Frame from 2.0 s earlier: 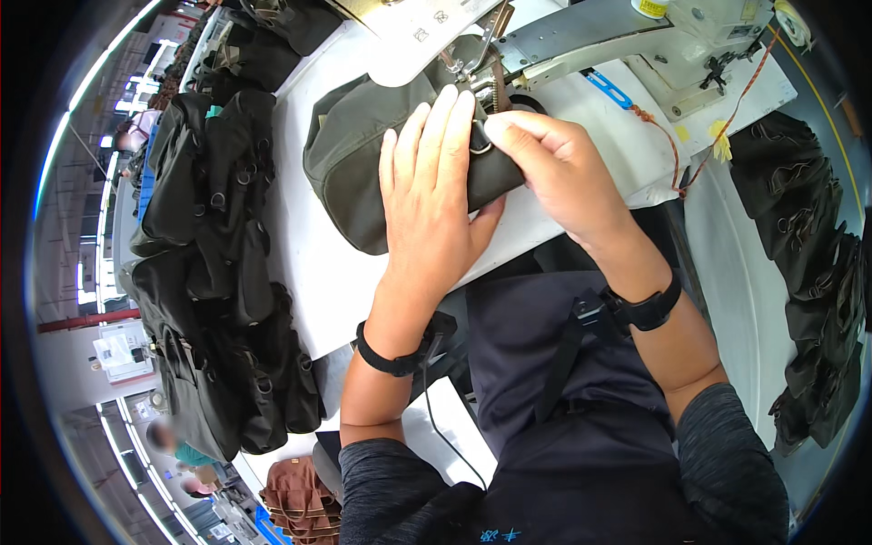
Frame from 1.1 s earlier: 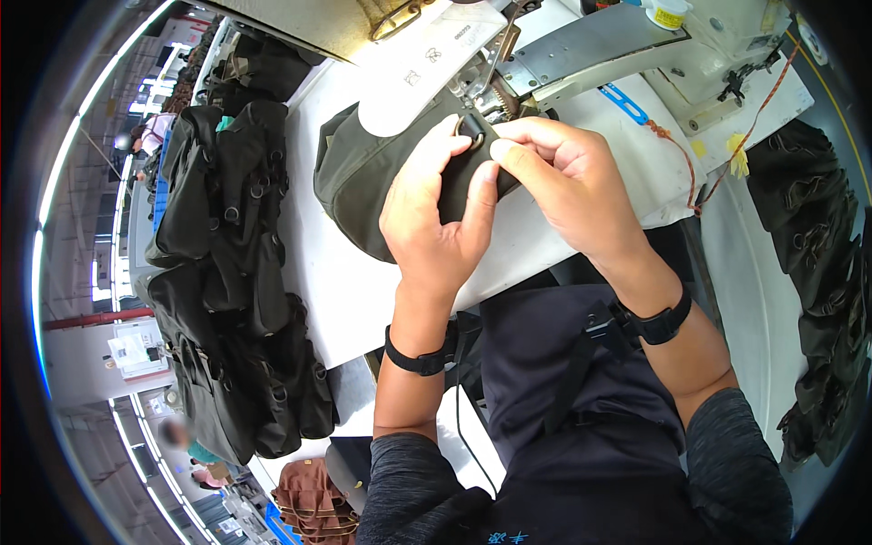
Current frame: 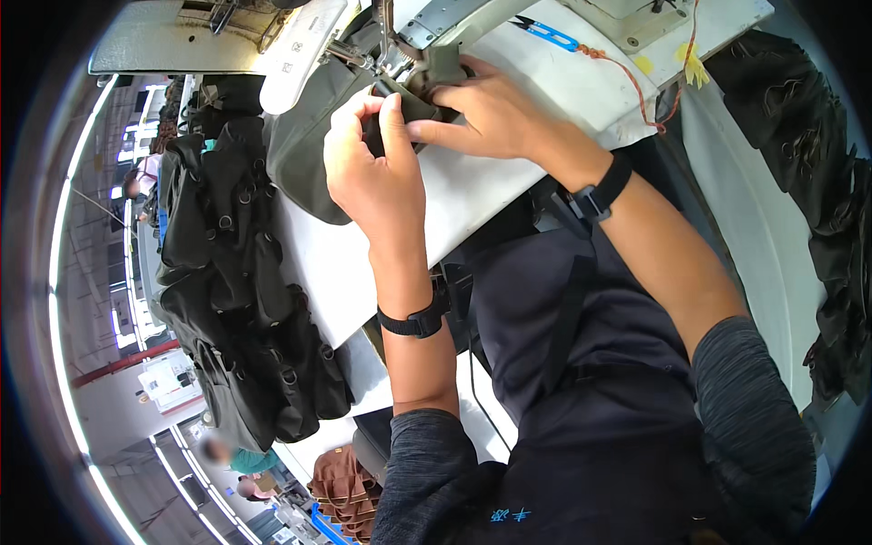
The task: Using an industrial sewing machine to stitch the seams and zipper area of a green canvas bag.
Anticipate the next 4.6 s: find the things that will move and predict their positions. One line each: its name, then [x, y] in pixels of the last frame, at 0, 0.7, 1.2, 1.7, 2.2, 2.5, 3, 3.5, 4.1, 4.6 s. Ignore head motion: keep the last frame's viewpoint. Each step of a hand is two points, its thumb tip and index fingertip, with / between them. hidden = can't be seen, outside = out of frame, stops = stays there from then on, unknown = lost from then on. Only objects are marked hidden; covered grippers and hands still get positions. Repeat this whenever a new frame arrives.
olive green canvas bag: [330, 125] [313, 135] [316, 135] [321, 141] [326, 141] [330, 142] [322, 130] [356, 112] [332, 129] [322, 125]
left hand: [393, 102]/[381, 104] [399, 112]/[381, 109] [392, 109]/[376, 111] [404, 111]/[383, 112] [396, 108]/[381, 105] [394, 99]/[381, 98] [372, 82]/[365, 79] [372, 90]/[363, 87] [415, 156]/[395, 98] [406, 145]/[391, 87]
right hand: [410, 129]/[429, 94] [417, 131]/[401, 132] [411, 103]/[397, 112] [433, 127]/[437, 121] [428, 120]/[409, 105] [427, 110]/[412, 94] [413, 88]/[405, 92] [433, 100]/[425, 107] [415, 85]/[409, 103] [416, 63]/[420, 89]

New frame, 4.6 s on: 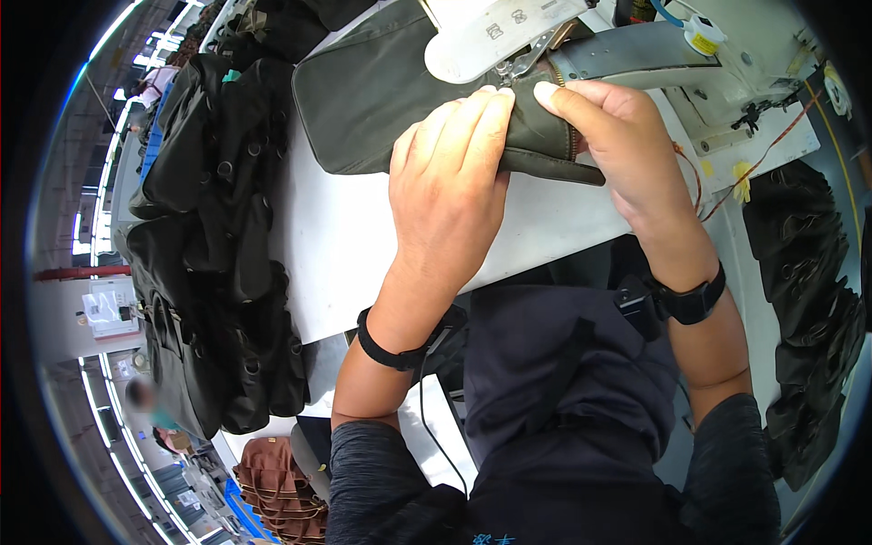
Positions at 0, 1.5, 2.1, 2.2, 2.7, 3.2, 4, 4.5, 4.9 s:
olive green canvas bag: [409, 102] [415, 89] [415, 88] [418, 85] [419, 119] [424, 108] [487, 76] [500, 83] [505, 83]
left hand: [486, 163]/[512, 100] [467, 171]/[511, 104] [476, 174]/[509, 108] [481, 178]/[513, 106] [550, 183]/[501, 102] [562, 180]/[507, 94] [485, 149]/[499, 94] [476, 142]/[492, 97] [467, 135]/[492, 96]
right hand: [548, 88]/[535, 115] [546, 83]/[534, 83] [550, 83]/[538, 81] [552, 82]/[540, 79] [551, 87]/[535, 85] [546, 86]/[529, 79] [528, 103]/[520, 134] [523, 113]/[528, 143] [520, 108]/[517, 134]

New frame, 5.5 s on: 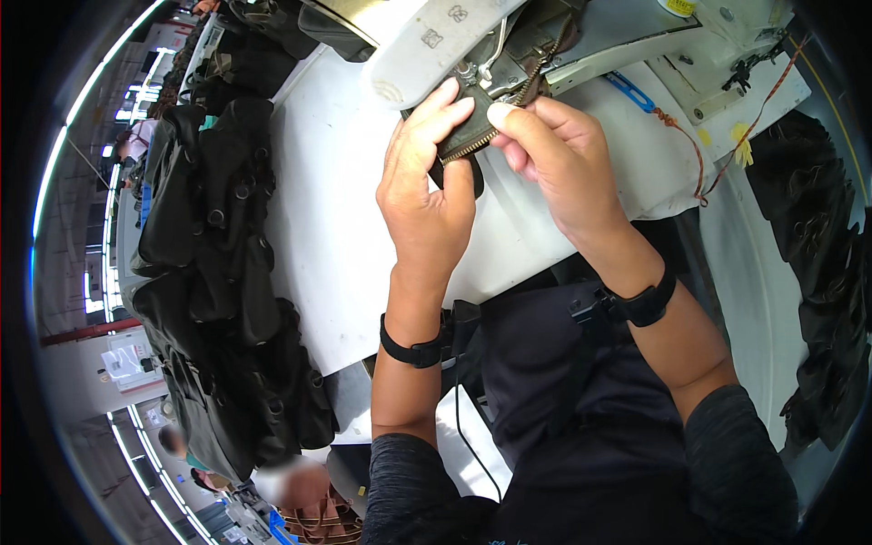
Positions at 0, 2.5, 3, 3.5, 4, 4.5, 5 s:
olive green canvas bag: [477, 84] [455, 88] [420, 95] [276, 120] [327, 246] [331, 244] [337, 237]
blue thread snips: [628, 90] [628, 90] [628, 90] [628, 90] [628, 90] [605, 91] [478, 179]
left hand: [451, 152]/[466, 106] [433, 72]/[451, 36] [422, 97]/[436, 58] [308, 182]/[329, 126] [409, 271]/[432, 223] [419, 273]/[433, 231] [425, 264]/[435, 225]

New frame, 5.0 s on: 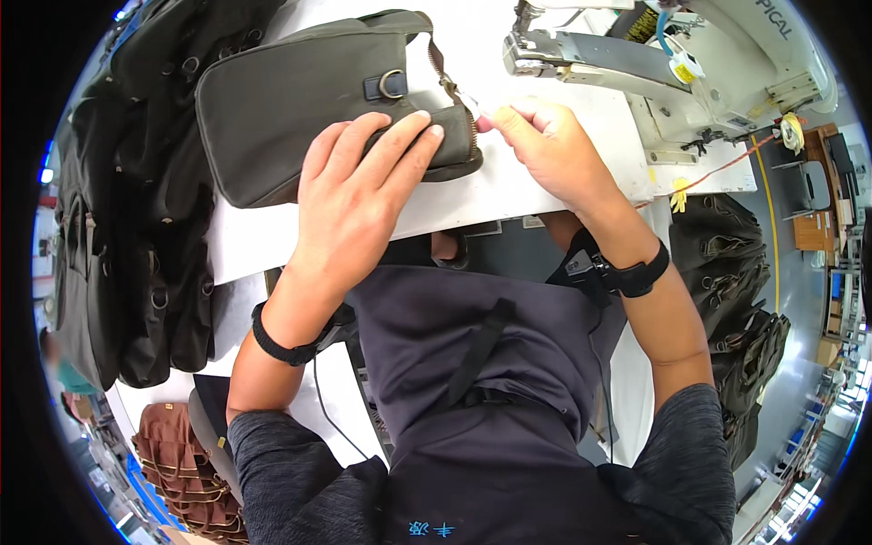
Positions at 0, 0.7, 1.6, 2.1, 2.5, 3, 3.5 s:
olive green canvas bag: [327, 106] [319, 110] [336, 102] [347, 114] [333, 123] [336, 132] [336, 162]
blue thread snips: [477, 112] [484, 116] [597, 134] [603, 137] [598, 135] stops
left hand: [394, 167]/[426, 131] [378, 180]/[410, 133] [291, 203]/[237, 166] [201, 207]/[214, 182] [194, 207]/[213, 208] [180, 191]/[223, 198] [195, 247]/[248, 236]
right hand: [490, 110]/[477, 132] [490, 104]/[481, 124] [593, 128]/[595, 120] [596, 128]/[597, 123] [593, 131]/[594, 127] [595, 131]/[596, 124] [598, 127]/[598, 120]

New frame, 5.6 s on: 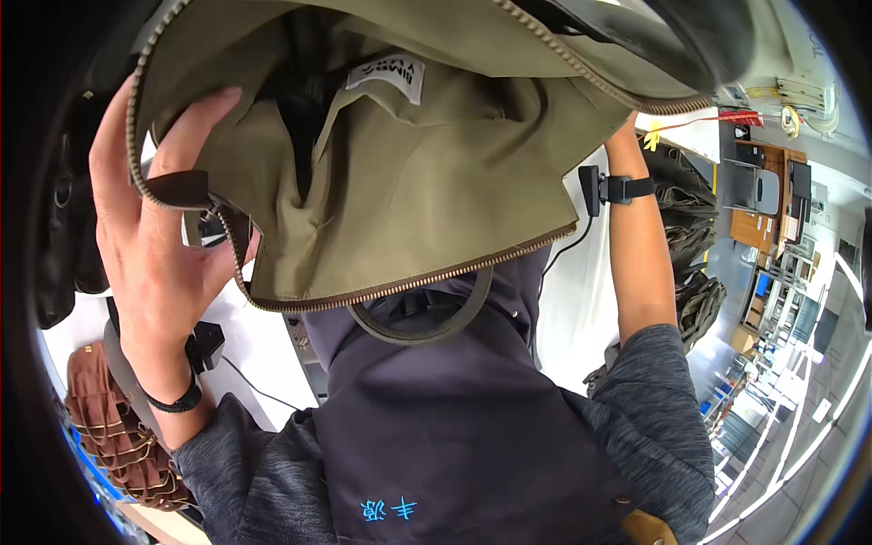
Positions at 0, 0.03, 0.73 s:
olive green canvas bag: [395, 150] [384, 158] [386, 85]
left hand: [217, 208]/[206, 113] [215, 211]/[203, 125] [254, 139]/outside

